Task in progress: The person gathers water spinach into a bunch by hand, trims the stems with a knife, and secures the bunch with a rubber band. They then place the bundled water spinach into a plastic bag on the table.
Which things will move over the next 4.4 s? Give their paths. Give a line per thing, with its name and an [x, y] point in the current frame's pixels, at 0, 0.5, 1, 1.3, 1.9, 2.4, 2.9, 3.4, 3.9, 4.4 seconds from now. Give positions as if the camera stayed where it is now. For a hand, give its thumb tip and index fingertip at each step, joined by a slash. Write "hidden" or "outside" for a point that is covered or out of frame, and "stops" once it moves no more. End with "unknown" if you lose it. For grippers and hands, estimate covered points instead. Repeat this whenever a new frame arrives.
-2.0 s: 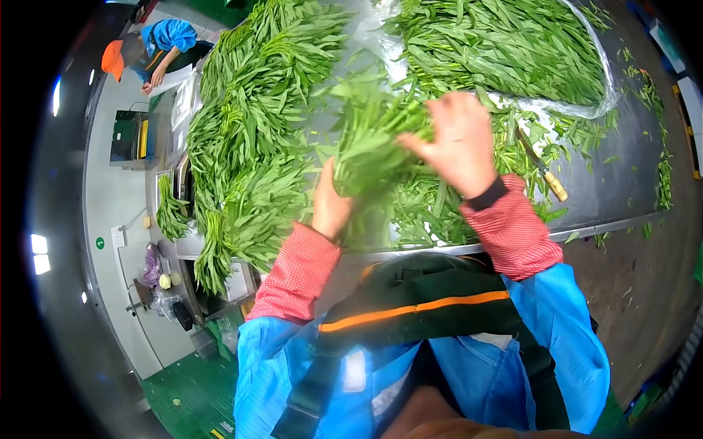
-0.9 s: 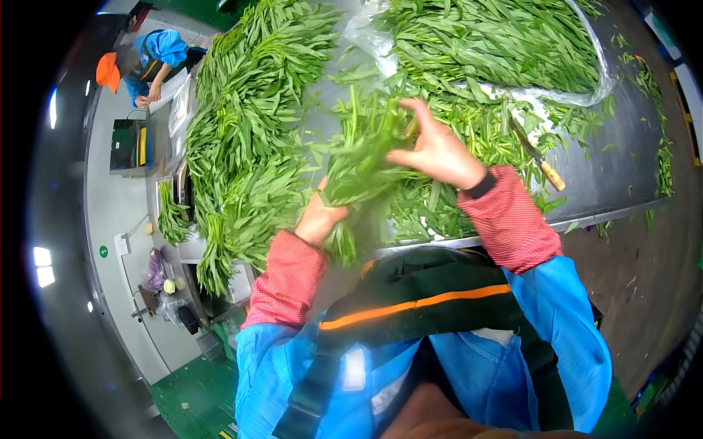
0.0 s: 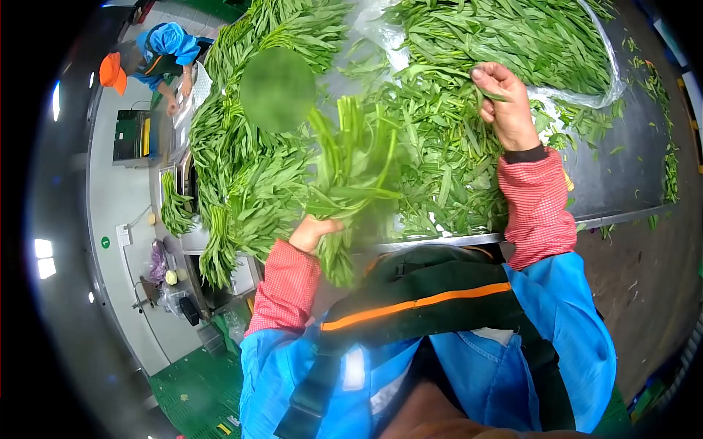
bunch of water spinach: [346, 181] [345, 184] [389, 198] [391, 176] [368, 178] [362, 171] [372, 174] [368, 169] [378, 170] [377, 163]
left hand: [342, 225]/[350, 207] [336, 234]/[345, 204] [359, 228]/[365, 190] [333, 203]/[353, 176] [320, 211]/[326, 174] [334, 210]/[314, 175] [348, 210]/[332, 176] [341, 206]/[325, 180] [351, 203]/[332, 171] [365, 202]/[357, 170]
right hand: [476, 73]/[472, 72] [467, 84]/[463, 80] [403, 151]/[400, 135] [442, 103]/[438, 102] [415, 146]/[410, 95] [419, 158]/[413, 136] [420, 159]/[412, 129] [455, 131]/[452, 132] [460, 130]/[458, 121] [428, 132]/[427, 122]

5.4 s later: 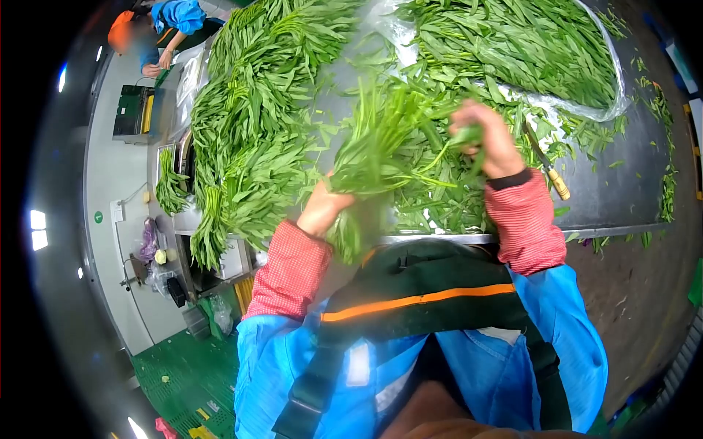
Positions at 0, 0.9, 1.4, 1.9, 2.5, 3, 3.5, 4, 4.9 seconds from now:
bunch of water spinach: [371, 156] [370, 165] [345, 169] [335, 181] [316, 192] [339, 184] [352, 187] [358, 177] [362, 173]
left hand: [359, 197]/[362, 171] [365, 208]/[374, 184] [336, 207]/[351, 206] [317, 223]/[340, 219] [303, 232]/[327, 210] [323, 226]/[345, 226] [348, 219]/[362, 214] [365, 211]/[368, 185] [359, 217]/[359, 189]
right hand: [466, 107]/[462, 121] [432, 122]/[434, 114] [431, 139]/[432, 124] [443, 99]/[435, 108] [463, 107]/[453, 106] [407, 126]/[407, 130] [453, 86]/[453, 97] [383, 149]/[386, 152] [448, 98]/[446, 102]

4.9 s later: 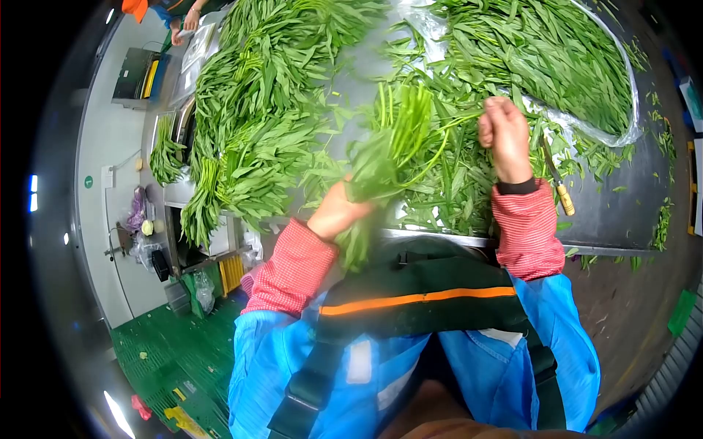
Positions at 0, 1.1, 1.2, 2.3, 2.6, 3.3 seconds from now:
bunch of water spinach: [382, 162] [381, 142] [381, 145] [389, 161] [387, 162] [339, 139]
left hand: [374, 208]/[377, 178] [343, 182]/[339, 143] [343, 182]/[339, 144] [339, 184]/[357, 152] [339, 188]/[353, 153] [342, 177]/[345, 158]
right hand: [485, 102]/[481, 105] [435, 137]/[444, 124] [440, 131]/[447, 120] [423, 140]/[423, 112] [476, 107]/[472, 102] [441, 166]/[451, 158]

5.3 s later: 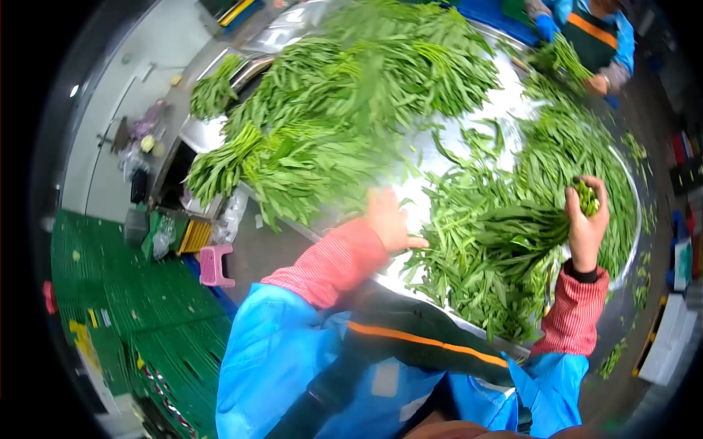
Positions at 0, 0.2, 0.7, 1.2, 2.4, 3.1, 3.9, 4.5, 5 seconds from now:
bunch of water spinach: [538, 225] [524, 222] [453, 228] [448, 236] [453, 194] [429, 229] [411, 210] [438, 183] [431, 252]
left hand: [427, 241]/[422, 214] [444, 207]/[463, 212] [432, 235]/[451, 247] [431, 275]/[441, 271] [385, 222]/[388, 225] [423, 270]/[432, 269] [433, 266]/[436, 262] [430, 246]/[438, 240] [382, 291]/[391, 285]
right hand: [570, 192]/[578, 181] [546, 202]/[545, 189] [460, 266]/[472, 253] [464, 282]/[455, 284] [505, 261]/[500, 259] [425, 266]/[426, 268] [495, 265]/[499, 272] [471, 273]/[471, 273] [410, 274]/[385, 239]

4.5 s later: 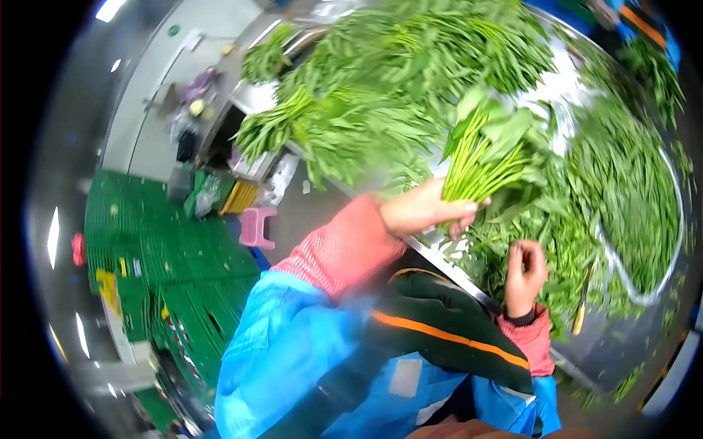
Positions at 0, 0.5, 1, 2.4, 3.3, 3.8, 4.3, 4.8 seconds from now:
bunch of water spinach: [489, 154] [473, 226] [347, 106] [372, 126] stops
wooden-handled knife: [583, 301] [583, 301] [583, 301] [583, 301] [590, 310] [468, 228] [518, 316] [556, 332]
pile of loose leaf and stem trimmings: [527, 236] [527, 236] [527, 236] [527, 236] [558, 271] [558, 265] [577, 311] [627, 357]
left hand: [475, 208]/[484, 205] [419, 253]/[430, 250] [307, 85]/[319, 69] [326, 102]/[345, 80] [542, 266]/[558, 218] [545, 186]/[545, 154] [580, 276]/[592, 243] [632, 346]/[646, 326]
right hand: [514, 248]/[514, 248] [450, 240]/[429, 198] [318, 113]/[303, 68] [369, 154]/[376, 140] [585, 319]/[586, 321] [470, 253]/[479, 253] [529, 319]/[529, 318] [610, 365]/[619, 357]

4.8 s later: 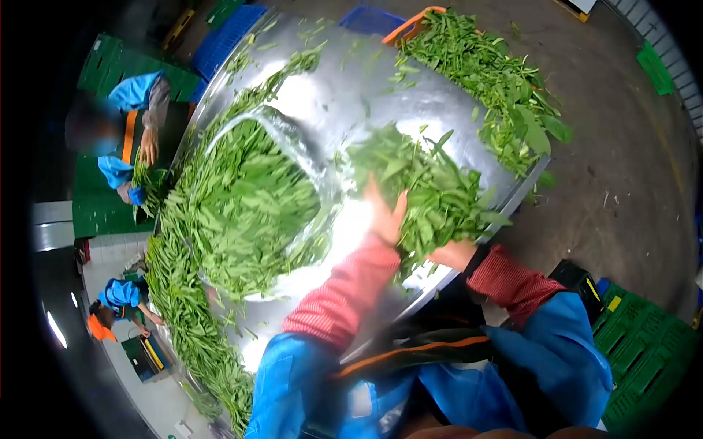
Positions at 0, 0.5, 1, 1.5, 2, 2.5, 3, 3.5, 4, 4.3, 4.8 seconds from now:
wooden-handled knife: [343, 335] [371, 295] [403, 244] [394, 251] [385, 257] [376, 263] stops
pile of loose leaf and stem trimmings: [428, 192] [438, 50] [444, 70] [444, 70] hidden hidden hidden hidden hidden hidden hidden
clear plastic bag of water spinach: [255, 209] [255, 209] [255, 209] [255, 209] [255, 209] [255, 209] [255, 209] [255, 209] [248, 221] [220, 246] [196, 265]
handful of untrimmed water spinach: hidden hidden hidden hidden [218, 192] [218, 192] [213, 201] [192, 199] [206, 208] [196, 198] [197, 223]
left hand: [403, 193]/[370, 172] [428, 133]/[394, 94] [290, 297]/[302, 294] [233, 314]/[227, 307] [228, 326]/[222, 321] [241, 324]/[236, 319] [242, 322]/[238, 318] [209, 310]/[205, 304] [193, 257]/[192, 254] [178, 265]/[175, 263] [178, 263]/[180, 252]
right hand: [422, 243]/[414, 223] [415, 84]/[424, 96] [411, 251]/[410, 239] [229, 294]/[216, 282] [197, 228]/[177, 217] [195, 228]/[187, 215] [193, 219]/[187, 205] [172, 222]/[165, 209] [190, 224]/[181, 220] [183, 219]/[174, 210] [201, 262]/[181, 257]

